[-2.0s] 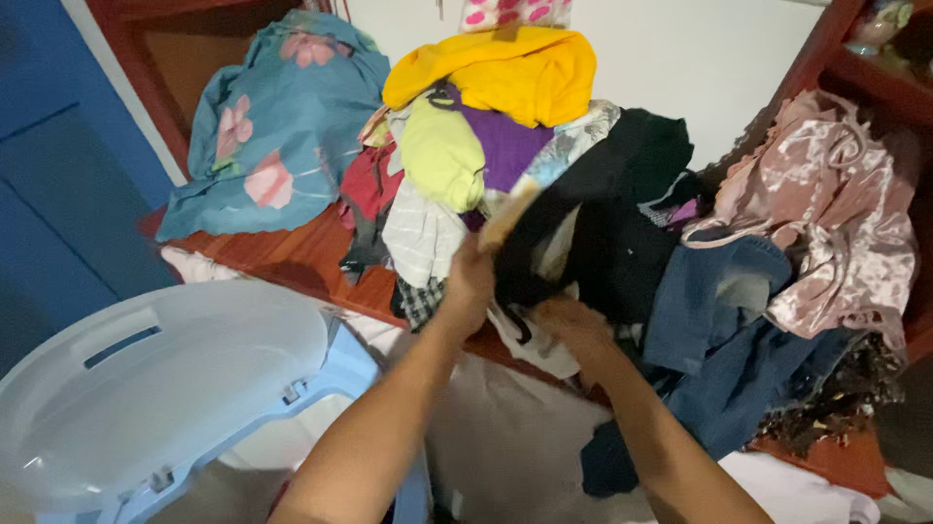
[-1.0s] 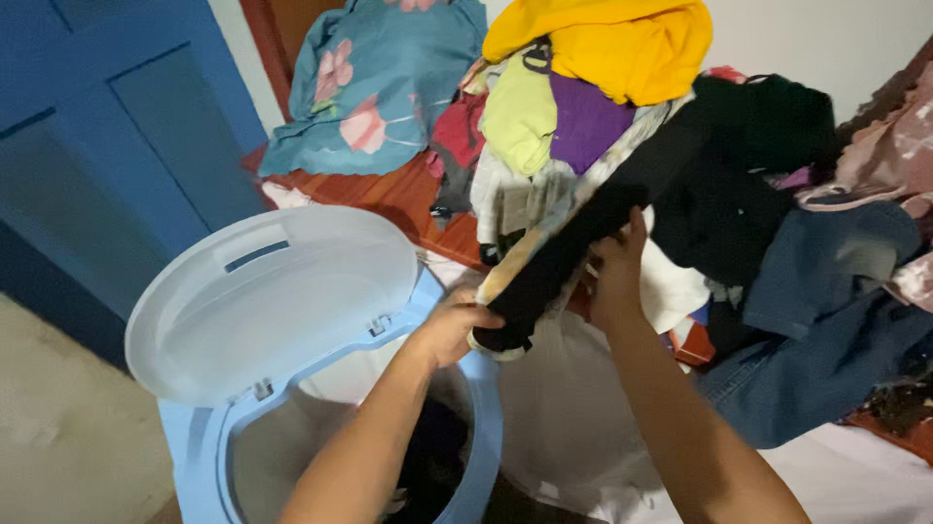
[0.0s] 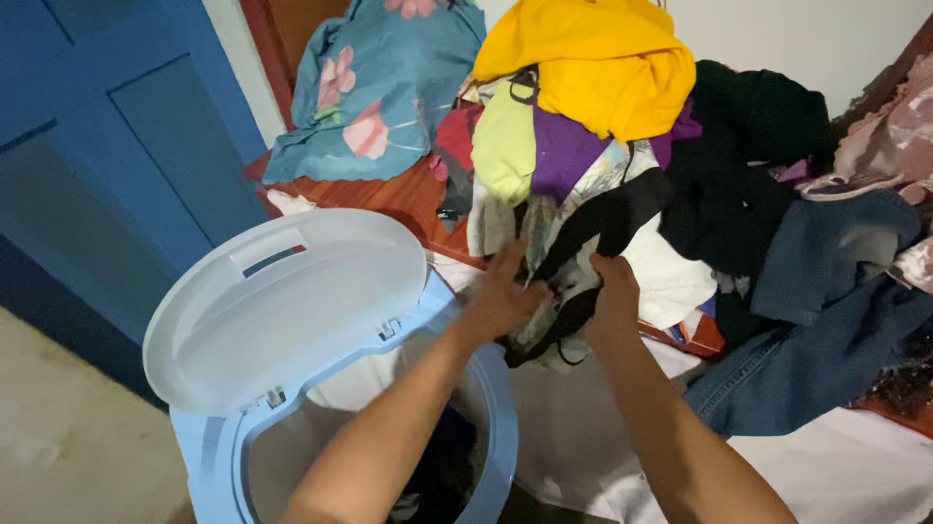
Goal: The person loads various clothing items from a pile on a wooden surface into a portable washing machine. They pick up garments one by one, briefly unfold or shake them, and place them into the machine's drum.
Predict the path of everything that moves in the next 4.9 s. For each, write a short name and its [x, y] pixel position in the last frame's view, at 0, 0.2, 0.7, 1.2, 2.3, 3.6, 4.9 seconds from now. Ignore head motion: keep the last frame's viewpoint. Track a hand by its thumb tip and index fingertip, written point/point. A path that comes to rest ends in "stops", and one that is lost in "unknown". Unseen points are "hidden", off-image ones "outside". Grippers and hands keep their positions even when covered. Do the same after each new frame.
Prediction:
white patterned garment with black trim: [571, 262] [578, 266] [572, 284] [575, 291] [546, 328] [456, 364] [420, 365]
left hand: [545, 287]/[522, 236] [537, 256]/[509, 204] [569, 240]/[543, 203] [579, 261]/[571, 237] [533, 235]/[501, 198] [395, 296]/[391, 291] [346, 349]/[359, 346]
right hand: [596, 253]/[599, 266] [597, 278]/[599, 270] [589, 270]/[587, 253] [596, 259]/[600, 241] [565, 356]/[547, 333] [433, 296]/[441, 296] [433, 286]/[424, 273]

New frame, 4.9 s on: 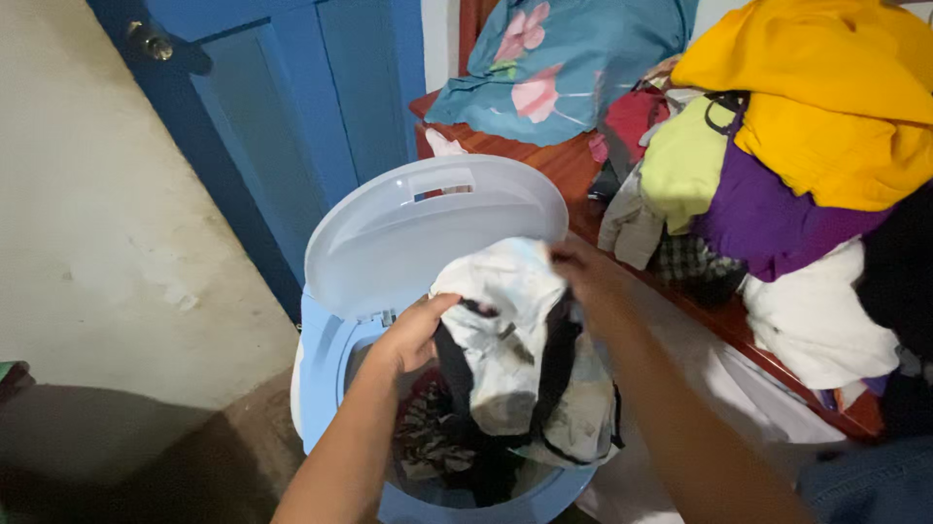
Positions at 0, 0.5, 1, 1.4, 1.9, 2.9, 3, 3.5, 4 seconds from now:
white patterned garment with black trim: [513, 335] [492, 344] [504, 351] [500, 307] [503, 348] [505, 345] [511, 349] [544, 401] [544, 401]
violet purple garment: [773, 221] [773, 221] [773, 221] [773, 221] [773, 221] [773, 221] [773, 221] [773, 221] [759, 204]
left hand: [453, 296]/[460, 297] [445, 247]/[473, 254] [477, 320]/[473, 324] [477, 345]/[459, 323] [439, 312]/[453, 316] [486, 307]/[479, 289] [473, 305]/[467, 293] [483, 304]/[458, 288] [504, 289]/[467, 269]
right hand: [555, 263]/[546, 247] [494, 316]/[491, 304] [525, 259]/[519, 268] [536, 249]/[514, 249] [551, 284]/[551, 270] [537, 309]/[542, 286] [564, 295]/[572, 279] [618, 270]/[621, 257] [732, 238]/[764, 212]

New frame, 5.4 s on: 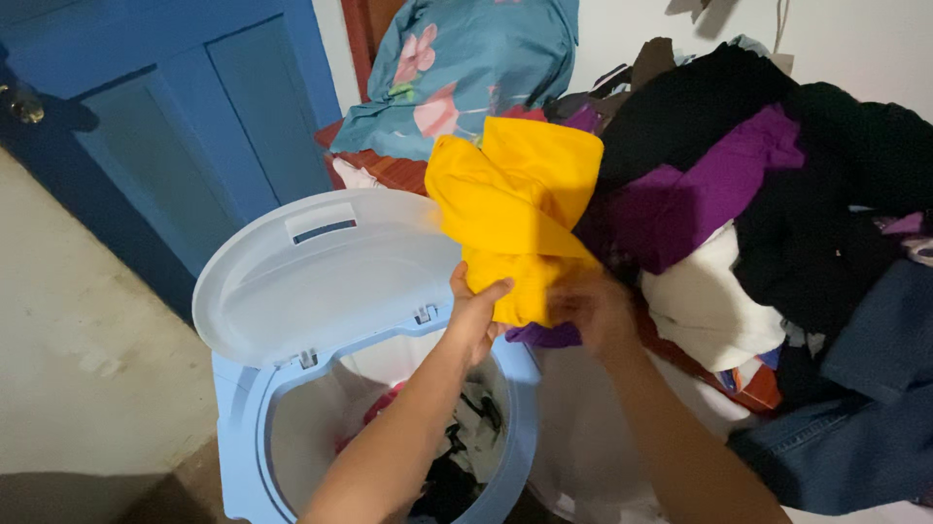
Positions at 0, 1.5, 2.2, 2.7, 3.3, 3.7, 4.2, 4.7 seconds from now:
bright yellow garment: [513, 215] [524, 256] [484, 308] [403, 377] [413, 396] [407, 393] stops
violet purple garment: [547, 332] hidden [531, 388] [512, 397] [509, 405] [524, 389] [513, 369] [517, 366]
pale lime green garment: hidden hidden hidden [506, 325] [499, 340] [530, 329] [537, 298] [535, 299]
pink and green patterned garment: [571, 277] [452, 168] [449, 192] [475, 248] stops
red and grey garment: [525, 115] [515, 125] [499, 162] [496, 177] stops
left hand: [508, 282]/[470, 261] [502, 283]/[529, 289] [420, 323]/[418, 317] [369, 387]/[358, 384] [388, 357]/[380, 343] [371, 354]/[368, 338] [373, 360]/[371, 345] [376, 360]/[376, 346]
right hand: [570, 287]/[565, 292] [560, 254]/[530, 265] [524, 302]/[531, 295] [516, 360]/[534, 336] [527, 374]/[544, 333] [555, 358]/[581, 333] [557, 331]/[591, 319] [559, 328]/[573, 317]

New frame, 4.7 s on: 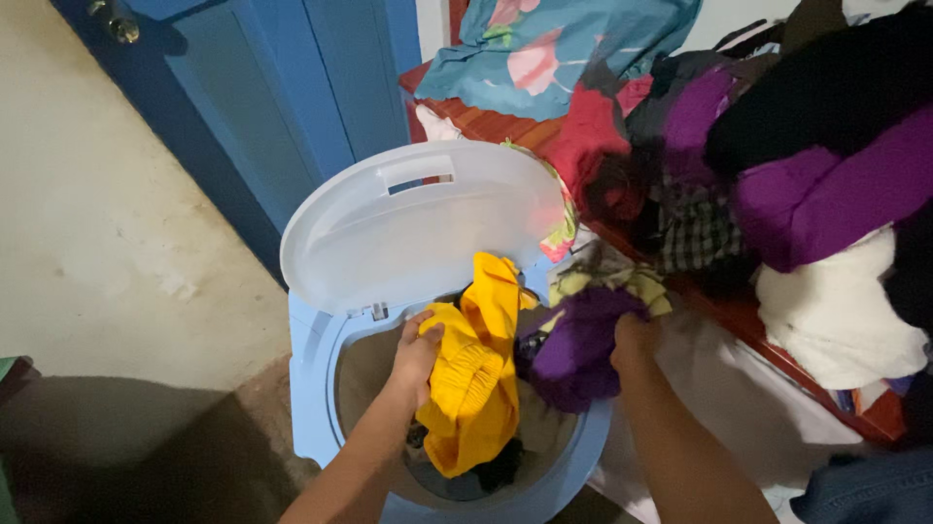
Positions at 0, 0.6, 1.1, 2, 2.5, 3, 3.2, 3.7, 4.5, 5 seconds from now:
bright yellow garment: [471, 371] [480, 364] [485, 368] [486, 372] [493, 367] [496, 349] [494, 350] [490, 354] [468, 396] [451, 386]
violet purple garment: [580, 349] [583, 339] [579, 339] [573, 312] [575, 320] [599, 314] [599, 314] [583, 327] [518, 325] [500, 326]
pale lime green garment: [609, 282] [616, 279] [616, 281] [644, 335] stops
left hand: [439, 328]/[438, 313] [445, 325]/[439, 308] [454, 327]/[447, 312] [453, 327]/[447, 312] [451, 320]/[446, 302] [451, 311]/[447, 290] [443, 313]/[440, 292] [442, 324]/[436, 307] [494, 329]/[497, 316] [445, 303]/[452, 310]
right hand: [628, 314]/[644, 304] [634, 298]/[623, 295] [631, 316]/[667, 313] [608, 311]/[642, 287] [594, 328]/[625, 291] [529, 377]/[516, 339] [518, 353]/[496, 347] [594, 341]/[587, 318] [522, 308]/[507, 273] [522, 303]/[520, 295]

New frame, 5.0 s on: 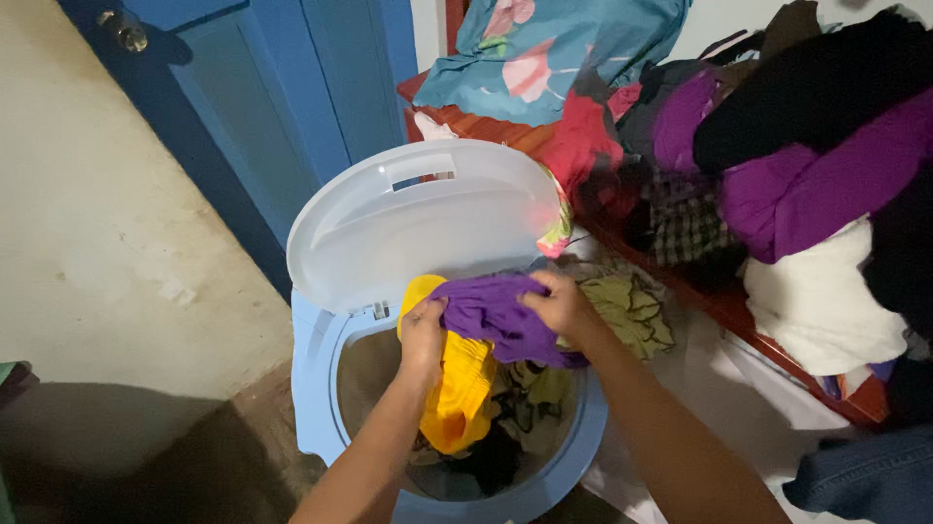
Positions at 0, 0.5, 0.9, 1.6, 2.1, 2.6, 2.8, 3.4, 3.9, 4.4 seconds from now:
bright yellow garment: [452, 378] [431, 389] [432, 391] [468, 362] [484, 318] [440, 332] [437, 330] [431, 346] [417, 372] [380, 410]
violet purple garment: [499, 316] [483, 318] [496, 312] [524, 317] [539, 332] [542, 355] [523, 361] [490, 377] [484, 347] [477, 349]
left hand: [445, 298]/[451, 305] [410, 308]/[415, 313] [402, 322]/[412, 311] [450, 311]/[426, 283] [429, 355]/[414, 342] [367, 296]/[361, 280] [395, 299]/[384, 277] [453, 341]/[442, 291] [449, 348]/[423, 301] [495, 337]/[469, 280]
right hand: [520, 298]/[517, 290] [516, 290]/[513, 269] [512, 286]/[499, 278] [502, 286]/[492, 293] [558, 250]/[551, 258] [568, 281]/[562, 284] [548, 314]/[532, 284] [493, 313]/[481, 312] [505, 316]/[501, 311] [495, 313]/[485, 299]

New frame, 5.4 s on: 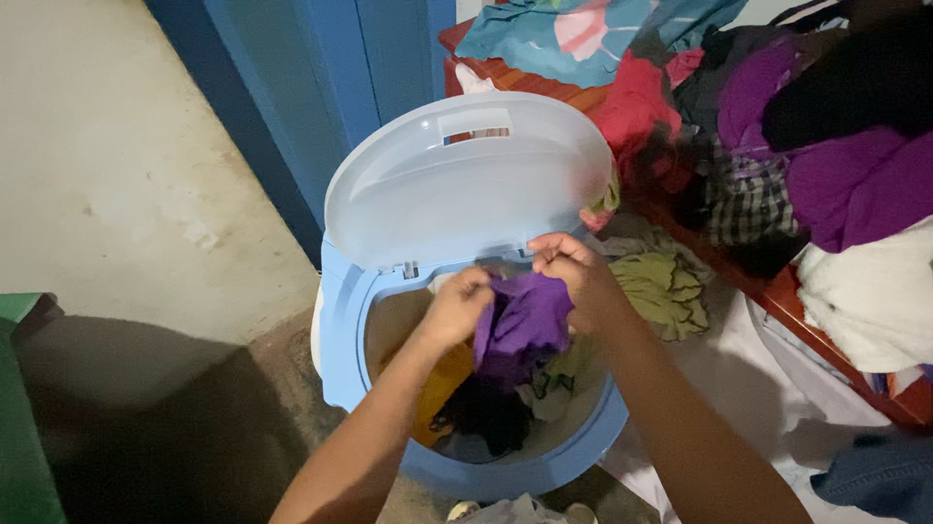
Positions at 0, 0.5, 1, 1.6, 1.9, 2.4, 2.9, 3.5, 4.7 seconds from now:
violet purple garment: [520, 323] [509, 344] [512, 343] [524, 329] [535, 324] [544, 326] [552, 321] [536, 321] [494, 317]
pale lime green garment: [656, 293] [656, 293] [656, 293] [656, 293] [656, 293] [656, 293] [656, 293] [656, 293] [632, 297]
left hand: [488, 291]/[489, 291] [503, 311]/[485, 281] [500, 298]/[515, 286] [524, 320]/[498, 281] [517, 317]/[517, 297] [512, 337]/[506, 300] [524, 325]/[504, 323] [531, 256]/[568, 286] [497, 282]/[486, 289]
right hand: [549, 269]/[534, 254] [538, 262]/[537, 248] [518, 331]/[523, 326] [563, 262]/[529, 275] [572, 258]/[543, 266] [581, 283]/[558, 264] [581, 267]/[568, 255] [549, 320]/[537, 305] [597, 290]/[601, 276]

